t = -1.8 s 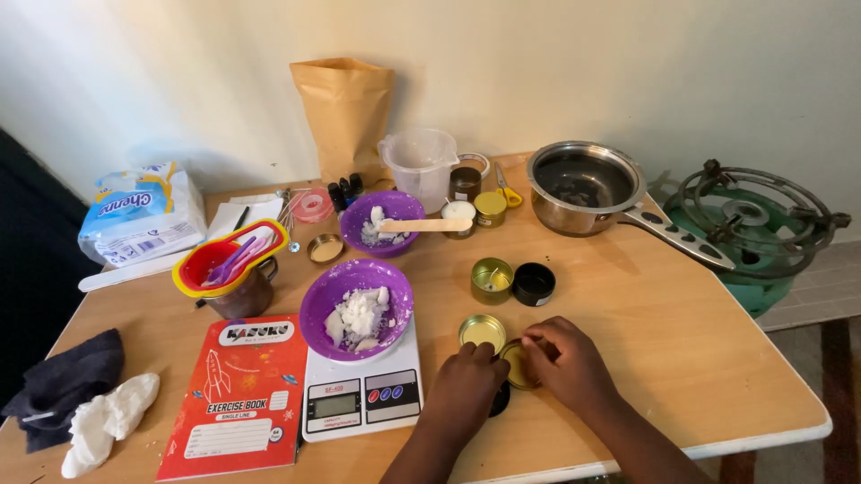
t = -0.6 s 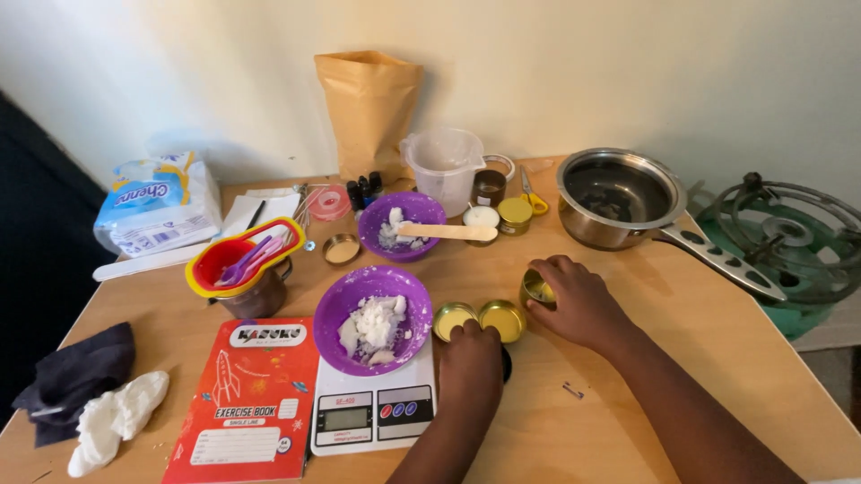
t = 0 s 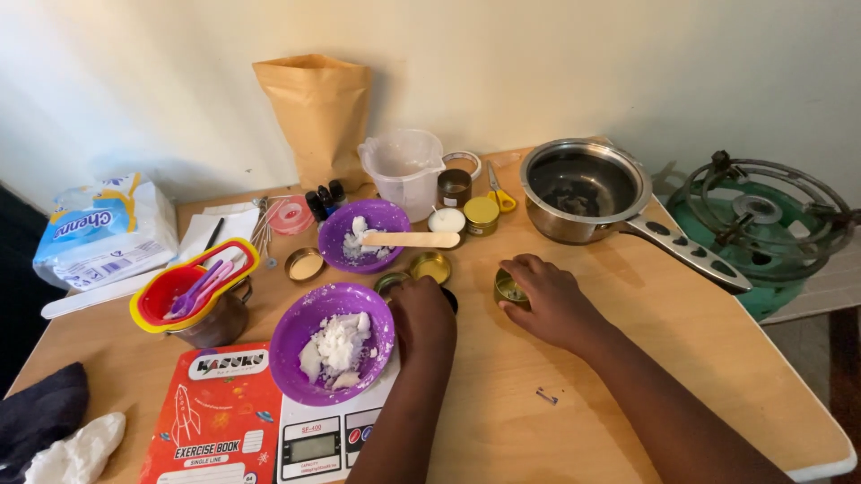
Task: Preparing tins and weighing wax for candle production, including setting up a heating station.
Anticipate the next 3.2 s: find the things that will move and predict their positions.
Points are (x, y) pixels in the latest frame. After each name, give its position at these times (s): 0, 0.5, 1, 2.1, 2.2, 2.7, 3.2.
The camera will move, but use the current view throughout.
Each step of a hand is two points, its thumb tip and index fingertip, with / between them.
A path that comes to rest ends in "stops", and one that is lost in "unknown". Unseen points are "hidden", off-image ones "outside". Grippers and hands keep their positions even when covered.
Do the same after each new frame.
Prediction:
copper lid with cream lining: (304, 263) (304, 263) (304, 263) (278, 301) (279, 301) (264, 286) (401, 272)
purple bowl with wax and wooden stick: (365, 235) (365, 235) (365, 235) (355, 236) (344, 236) (314, 243) (314, 243)
left hand: (429, 305)/(428, 303) (476, 330)/(460, 330) (283, 288)/(293, 273) (266, 323)/(277, 326) (267, 324)/(277, 325) (251, 314)/(261, 312) (387, 316)/(398, 314)
right hand: (503, 302)/(500, 265) (499, 293)/(499, 262) (466, 325)/(463, 322) (383, 265)/(379, 228) (378, 264)/(373, 233) (390, 259)/(381, 246) (404, 261)/(408, 264)

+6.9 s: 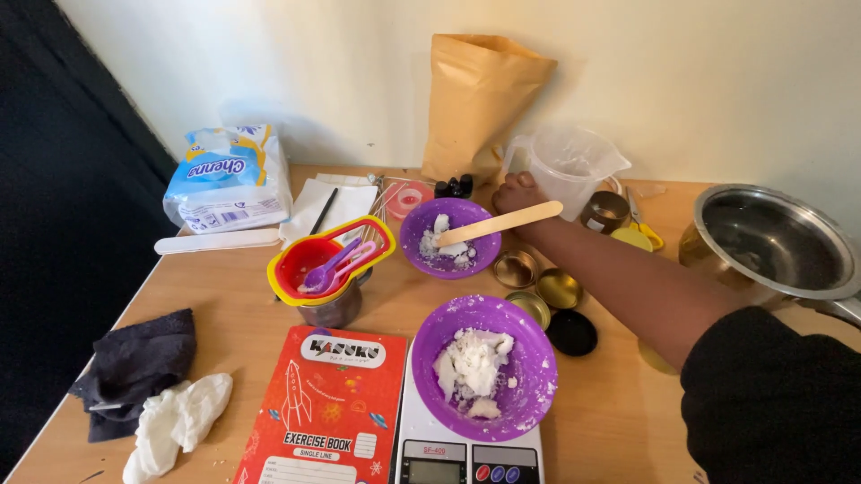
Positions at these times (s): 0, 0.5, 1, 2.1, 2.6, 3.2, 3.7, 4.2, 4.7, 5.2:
gold tin with wick: (654, 355) (654, 355) (654, 355) (654, 355) (654, 355) (654, 355) (654, 355) (677, 337) (667, 335) (666, 336)
blue lighter: hidden hidden (606, 189) (625, 449) (643, 460) (605, 426) (598, 394) (593, 367) stops
right hand: (504, 205)/(504, 204) (512, 225)/(514, 218) (637, 182)/(639, 186) outside/(644, 480) outside/(650, 473) (683, 473)/(691, 466) (777, 324)/(770, 315) (740, 315)/(721, 307) (750, 314)/(694, 312) (742, 317)/(691, 318)

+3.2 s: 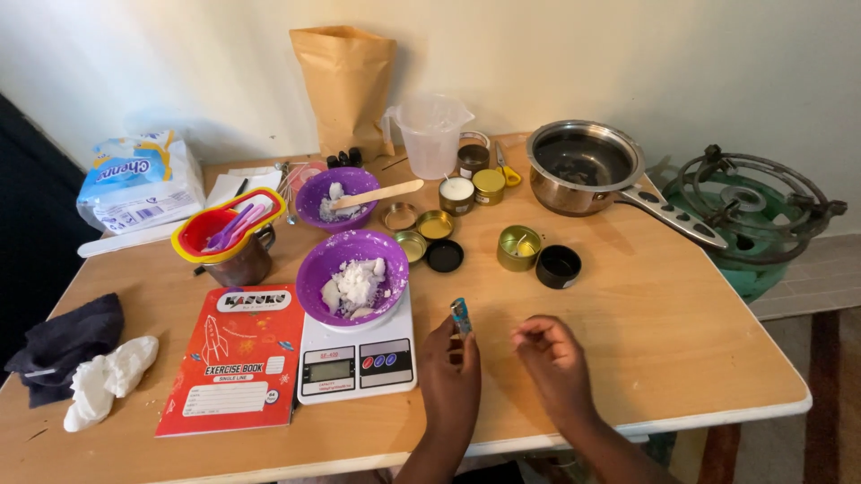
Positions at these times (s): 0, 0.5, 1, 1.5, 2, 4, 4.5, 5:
gold tin with wick: (519, 247) (519, 247) (524, 248) (522, 250) (521, 251) hidden hidden (512, 304)
blue lighter: (461, 319) (464, 300) (466, 285) stops
left hand: (469, 336)/(463, 316) (498, 278)/(479, 255) (535, 265)/(502, 225) (530, 266)/(498, 234) (528, 267)/(495, 232) unknown
right hand: (517, 338)/(521, 331) (578, 218)/(575, 214) (564, 221)/(554, 219) (560, 215)/(531, 225) (561, 221)/(535, 232) (560, 258)/(539, 262) (564, 243)/(536, 253) (561, 238)/(532, 246)

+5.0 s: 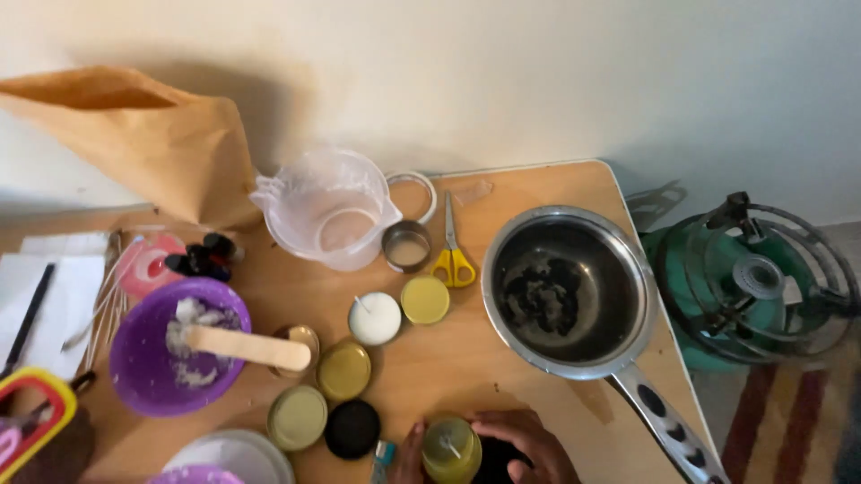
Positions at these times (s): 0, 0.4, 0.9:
left hand: (452, 457)/(417, 424) (470, 466)/(422, 422) (476, 474)/(422, 433)
right hand: (516, 462)/(477, 424) (523, 474)/(484, 436) outside/(501, 450)

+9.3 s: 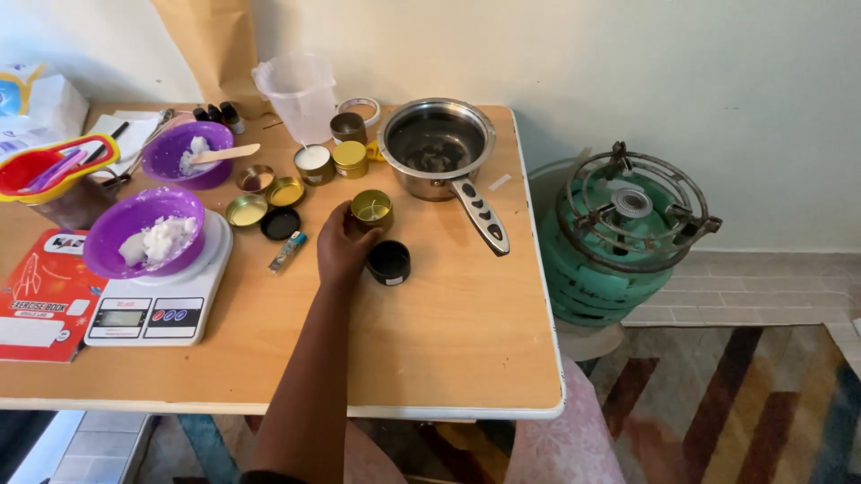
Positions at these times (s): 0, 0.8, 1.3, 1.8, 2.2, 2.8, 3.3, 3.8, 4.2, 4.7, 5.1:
gold tin with wick: (371, 211) (373, 211) (377, 211) (383, 207) (385, 209) (389, 210) (382, 211) (381, 211) (379, 215) (379, 215) (375, 204)
left hand: (383, 234)/(349, 202) (384, 234)/(352, 205) (390, 234)/(356, 206) (393, 229)/(363, 204) (391, 230)/(363, 208) (385, 227)/(358, 210) (381, 227)/(357, 212) (389, 228)/(356, 212) (352, 242)/(338, 225) (378, 242)/(340, 210) (389, 232)/(365, 190)
right hand: (666, 455)/(656, 446) (443, 269)/(434, 264) (410, 222)/(407, 208) (395, 223)/(405, 196) (394, 227)/(396, 203) (398, 221)/(397, 198) (393, 225)/(391, 202) (409, 235)/(410, 207) (414, 239)/(408, 215) (405, 233)/(403, 207) (387, 216)/(389, 193)

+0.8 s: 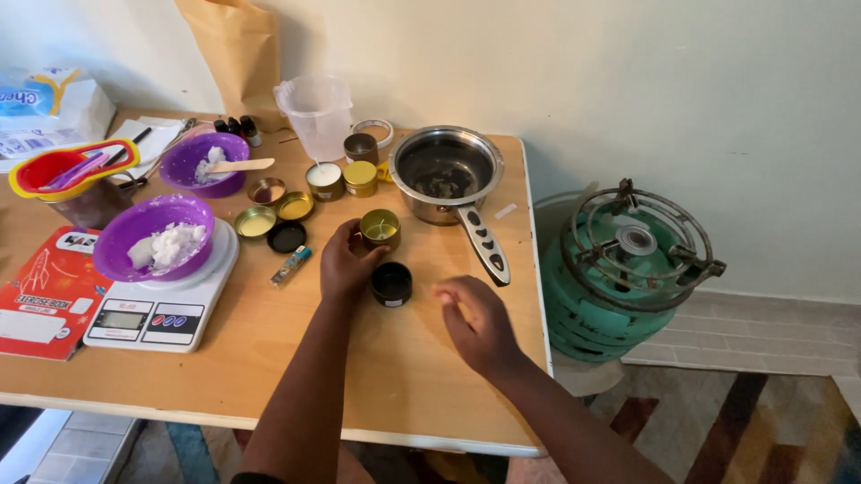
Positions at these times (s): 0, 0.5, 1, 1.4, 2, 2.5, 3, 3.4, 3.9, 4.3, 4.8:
left hand: (388, 254)/(358, 222) (393, 254)/(363, 223) (397, 249)/(370, 223) (395, 250)/(369, 226) (389, 246)/(365, 227) (386, 245)/(363, 230) (393, 248)/(362, 230) (356, 259)/(343, 241) (381, 261)/(347, 227) (393, 251)/(373, 209) (385, 263)/(348, 224)
right hand: (443, 294)/(435, 289) (414, 243)/(412, 230) (399, 244)/(411, 217) (398, 247)/(402, 224) (402, 242)/(404, 219) (397, 245)/(397, 222) (412, 257)/(416, 228) (417, 261)/(413, 236) (408, 253)/(408, 228) (393, 236)/(396, 213) (392, 250)/(388, 224)

